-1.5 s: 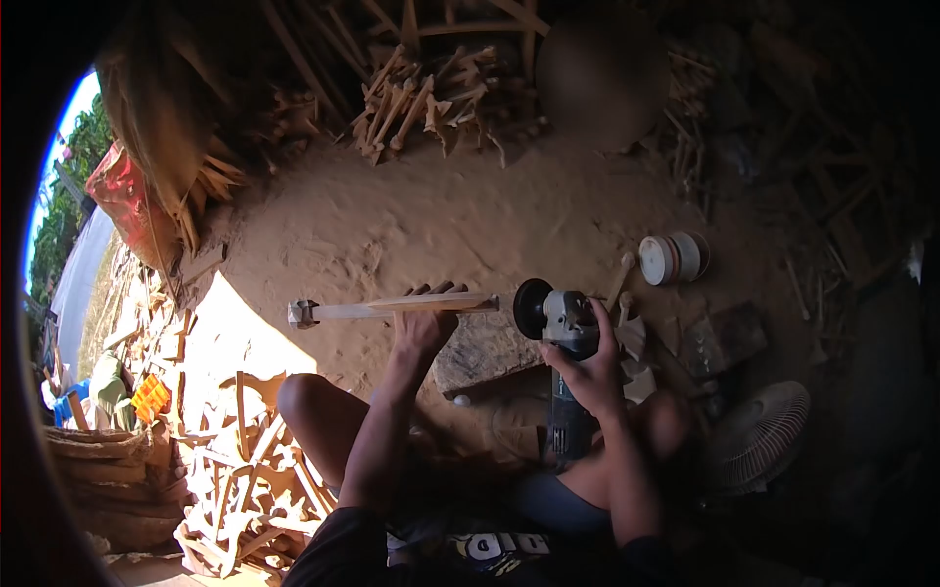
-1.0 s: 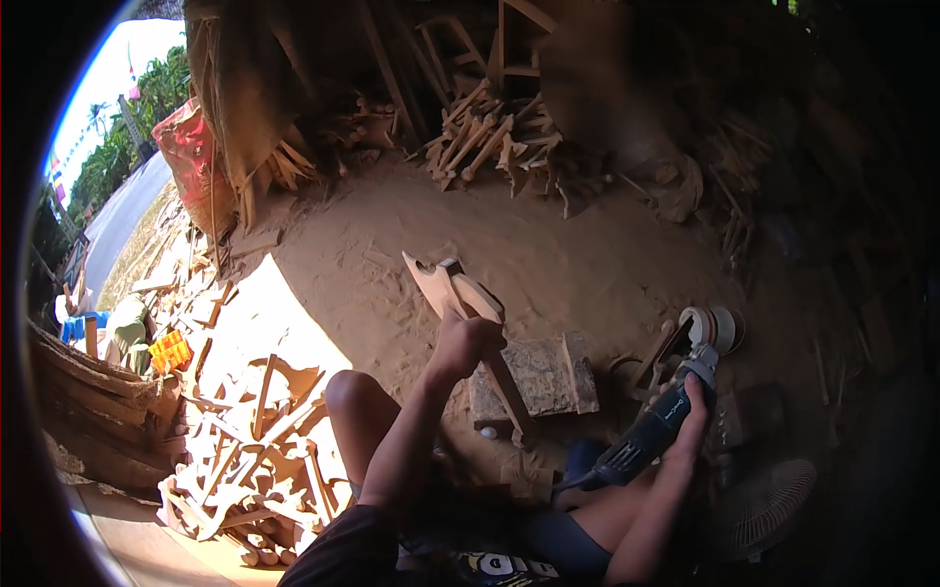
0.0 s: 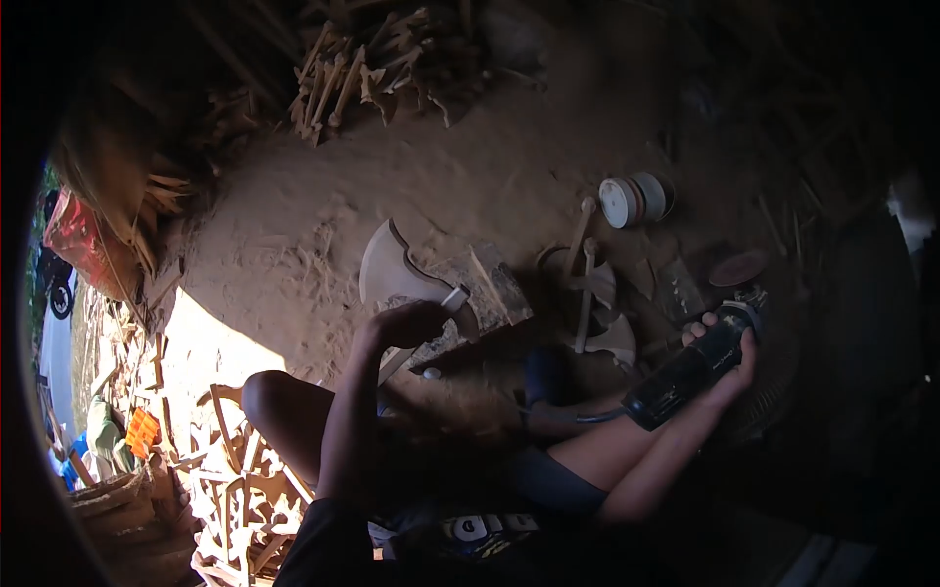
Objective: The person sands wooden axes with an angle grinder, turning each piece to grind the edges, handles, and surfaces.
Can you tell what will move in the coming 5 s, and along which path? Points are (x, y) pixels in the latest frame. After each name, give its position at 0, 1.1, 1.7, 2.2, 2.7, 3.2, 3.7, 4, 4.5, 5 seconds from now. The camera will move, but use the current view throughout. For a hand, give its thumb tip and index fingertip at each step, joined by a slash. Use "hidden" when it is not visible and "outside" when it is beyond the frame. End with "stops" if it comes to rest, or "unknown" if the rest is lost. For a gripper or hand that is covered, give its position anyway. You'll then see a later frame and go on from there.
angle grinder: (699, 361) (691, 346) (649, 329) (650, 336) (653, 335) (684, 334) (698, 352) (696, 356) (678, 357) (497, 331)
wooden axe: (416, 311) (590, 251) stops
wooden axe: hidden hidden hidden (302, 528) (217, 435) (217, 338) (260, 170) (402, 250) (419, 310) (418, 338)
left hand: (438, 330)/(440, 322) (271, 441)/(270, 445) (331, 510)/(337, 518) (324, 506)/(312, 508) (229, 450)/(230, 441) (172, 232)/(127, 235) (243, 163)/(232, 134) (380, 276)/(370, 268) (405, 367)/(390, 366) (379, 389)/(372, 385)
right hand: (753, 331)/(726, 308) (740, 317)/(710, 300) (687, 287)/(654, 281) (687, 293)/(655, 289) (691, 288)/(660, 288) (702, 305)/(691, 295) (724, 316)/(716, 313) (733, 321)/(719, 317) (700, 316)/(706, 306) (472, 334)/(501, 275)

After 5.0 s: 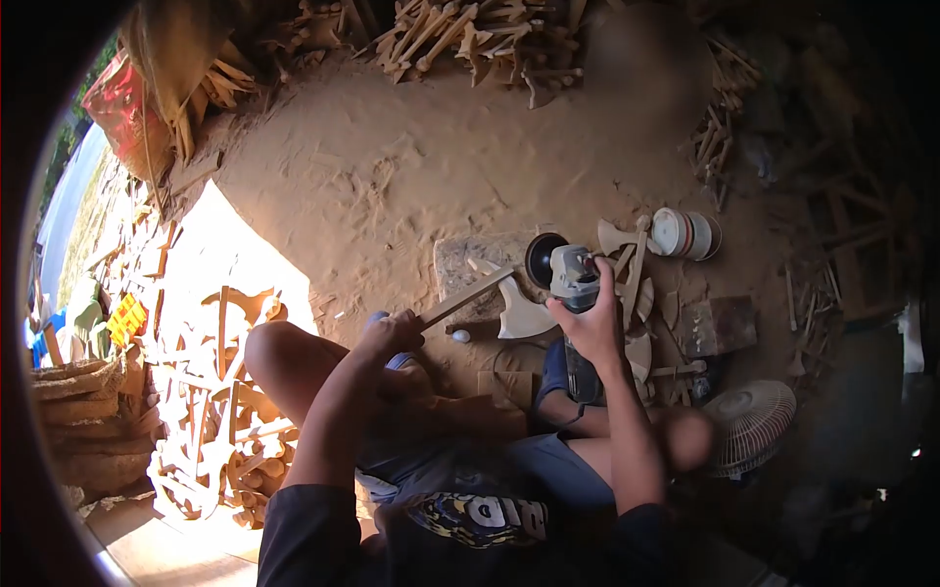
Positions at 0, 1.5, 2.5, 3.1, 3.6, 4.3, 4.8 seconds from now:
angle grinder: (577, 305) (507, 296) (525, 278) (540, 274) (554, 284) (491, 329) (513, 333)
wooden axe: (470, 295) (459, 307) (467, 300) (473, 297) (478, 289) (458, 318) (469, 312)
left hand: (417, 333)/(409, 328) (414, 342)/(409, 333) (411, 340)/(405, 335) (414, 339)/(406, 331) (426, 312)/(425, 308) (419, 325)/(419, 331) (418, 325)/(418, 330)
right hand: (555, 302)/(593, 259) (498, 309)/(519, 264) (515, 283)/(538, 243) (529, 280)/(554, 242) (547, 299)/(573, 247) (487, 345)/(501, 294) (507, 353)/(528, 303)

